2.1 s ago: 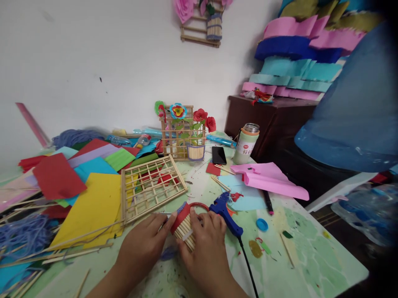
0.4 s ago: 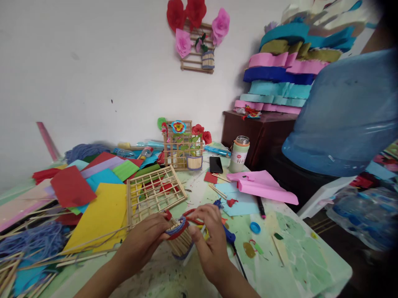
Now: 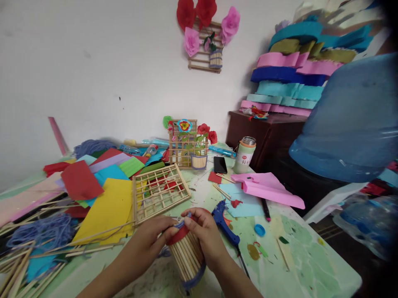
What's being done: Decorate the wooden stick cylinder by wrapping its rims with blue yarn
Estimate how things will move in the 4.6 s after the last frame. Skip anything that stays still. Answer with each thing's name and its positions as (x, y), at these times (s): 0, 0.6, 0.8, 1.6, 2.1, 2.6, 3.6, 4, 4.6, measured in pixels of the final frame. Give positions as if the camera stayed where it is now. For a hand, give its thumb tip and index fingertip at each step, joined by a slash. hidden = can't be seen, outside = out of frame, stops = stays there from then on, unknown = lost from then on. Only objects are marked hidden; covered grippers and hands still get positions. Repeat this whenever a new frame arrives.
wooden stick cylinder with red band: (187, 255) (189, 260) (187, 262) (187, 258) (186, 247) (187, 246) (173, 212) (183, 223) (182, 234)
blue yarn strand: (179, 224) (182, 228) (182, 228) (183, 221) (180, 216) (184, 222) (160, 193) (176, 210) (178, 218)
left hand: (177, 229)/(181, 230) (180, 235)/(188, 230) (182, 234)/(190, 231) (178, 227)/(182, 228) (175, 221)/(178, 223) (174, 236)/(179, 229) (152, 203)/(155, 200) (170, 224)/(171, 219) (173, 227)/(179, 221)
right hand: (185, 219)/(183, 215) (190, 219)/(187, 218) (191, 218)/(187, 218) (194, 214)/(188, 215) (199, 210)/(198, 211) (192, 219)/(191, 226) (248, 206)/(249, 216) (180, 237)/(195, 203) (170, 249)/(176, 223)

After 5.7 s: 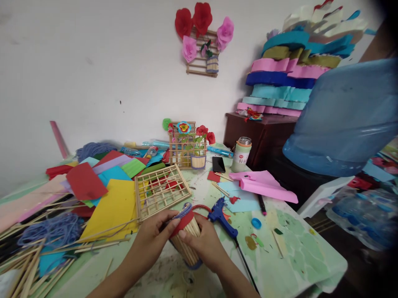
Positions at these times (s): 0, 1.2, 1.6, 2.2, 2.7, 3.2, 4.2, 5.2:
wooden stick cylinder with red band: (186, 238) (191, 226) (190, 250) (173, 208) (174, 212) (184, 233) (181, 231) (183, 234)
blue hot glue gun: (221, 215) (221, 215) (221, 215) (217, 211) (218, 213) (215, 219) (194, 235) (196, 230)
blue yarn strand: (183, 212) (187, 211) (184, 220) (165, 191) (166, 194) (179, 211) stops
left hand: (179, 218)/(184, 213) (172, 218)/(178, 215) (178, 222)/(182, 223) (161, 196)/(166, 194) (164, 199)/(169, 196) (176, 214)/(182, 214) (177, 218)/(177, 218) (178, 222)/(180, 219)
right hand: (180, 234)/(180, 222) (190, 233)/(203, 202) (195, 216)/(190, 213) (211, 211)/(216, 199) (225, 226)/(224, 212) (213, 230)/(214, 215) (189, 249)/(188, 237) (188, 241)/(201, 250)

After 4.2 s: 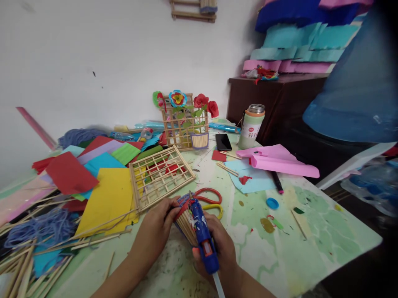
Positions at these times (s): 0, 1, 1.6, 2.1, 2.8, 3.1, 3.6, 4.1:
wooden stick cylinder with red band: (186, 222) (189, 225) (191, 229) (193, 229) (196, 228) (195, 222) (192, 221) (190, 219)
blue hot glue gun: (202, 234) (205, 226) (206, 226) (211, 224) (239, 187) (242, 192) stops
blue yarn strand: (183, 199) (185, 200) (185, 201) (185, 201) (188, 202) (190, 204) (186, 205) (186, 202)
left hand: (180, 208)/(180, 207) (181, 213)/(184, 207) (182, 212)/(187, 210) (182, 213)/(187, 206) (182, 215)/(188, 215) (182, 215)/(186, 217) (174, 226)/(179, 215) (174, 214)/(176, 212)
right hand: (197, 248)/(195, 233) (196, 238)/(213, 247) (196, 240)/(214, 251) (202, 235)/(216, 248) (241, 193)/(249, 185) (193, 235)/(204, 201) (186, 237)/(197, 207) unknown

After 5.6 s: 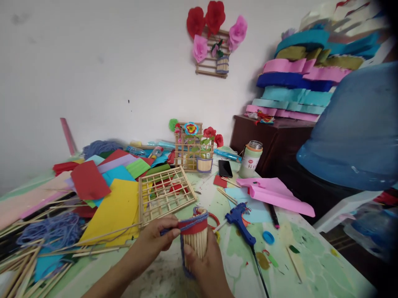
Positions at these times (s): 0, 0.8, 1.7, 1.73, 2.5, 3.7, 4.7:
wooden stick cylinder with red band: (195, 242) (192, 244) (189, 253) (189, 253) (188, 255) (185, 243) (196, 244)
blue yarn strand: (182, 224) (186, 224) (186, 225) (186, 225) (186, 228) (182, 220) (190, 227)
left hand: (182, 228)/(183, 234) (177, 223)/(181, 228) (181, 221)/(181, 227) (181, 221)/(182, 227) (181, 222)/(183, 228) (171, 220)/(172, 218) (176, 230)/(178, 230)
right hand: (188, 245)/(201, 220) (186, 249)/(199, 223) (195, 226)/(191, 220) (195, 226)/(191, 221) (195, 222)/(190, 229) (187, 249)/(200, 215) (186, 244)/(206, 214)

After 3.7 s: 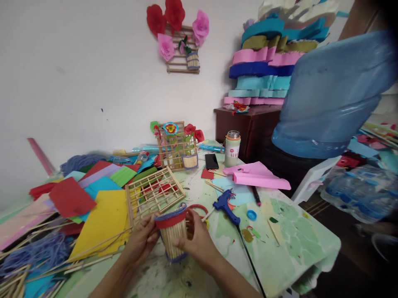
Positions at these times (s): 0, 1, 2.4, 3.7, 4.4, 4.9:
wooden stick cylinder with red band: (173, 235) (183, 234) (178, 236) (169, 235) (170, 232) (174, 263)
blue yarn strand: (168, 215) (175, 220) (172, 223) (162, 229) (159, 216) (162, 239)
left hand: (157, 217)/(160, 216) (161, 225)/(165, 225) (163, 228)/(168, 222) (165, 228)/(165, 225) (155, 220)/(156, 220) (165, 238)/(168, 237)
right hand: (174, 240)/(187, 208) (173, 236)/(191, 206) (167, 242)/(185, 211) (174, 227)/(173, 233) (221, 201)/(220, 200) (171, 230)/(174, 236)

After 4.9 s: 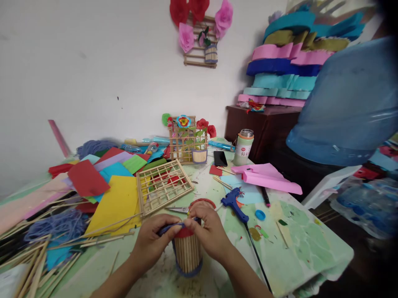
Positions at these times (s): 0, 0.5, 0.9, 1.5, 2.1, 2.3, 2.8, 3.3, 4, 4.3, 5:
wooden stick cylinder with red band: (187, 250) (188, 254) (187, 241) (187, 230) (189, 229) (188, 229) (184, 233) (184, 234) (187, 230) (186, 231) (186, 243)
blue yarn strand: (175, 226) (177, 224) (181, 216) (181, 210) (178, 215) (177, 213) (177, 208) (177, 209) (179, 207) (178, 208) (182, 216)
left hand: (178, 226)/(180, 225) (179, 223)/(180, 225) (175, 216)/(177, 218) (174, 213)/(175, 212) (175, 219)/(173, 213) (174, 216)/(173, 214) (168, 214)/(170, 211) (171, 210)/(169, 208) (168, 210)/(174, 203) (172, 210)/(177, 210) (175, 220)/(180, 214)
right hand: (185, 219)/(187, 224) (191, 217)/(187, 224) (240, 195)/(232, 202) (184, 235)/(192, 210) (186, 233)/(196, 208) (185, 233)/(192, 211) (185, 229)/(183, 216) (187, 228)/(184, 215) (190, 226)/(186, 215) (189, 226)/(185, 217) (192, 236)/(179, 226)

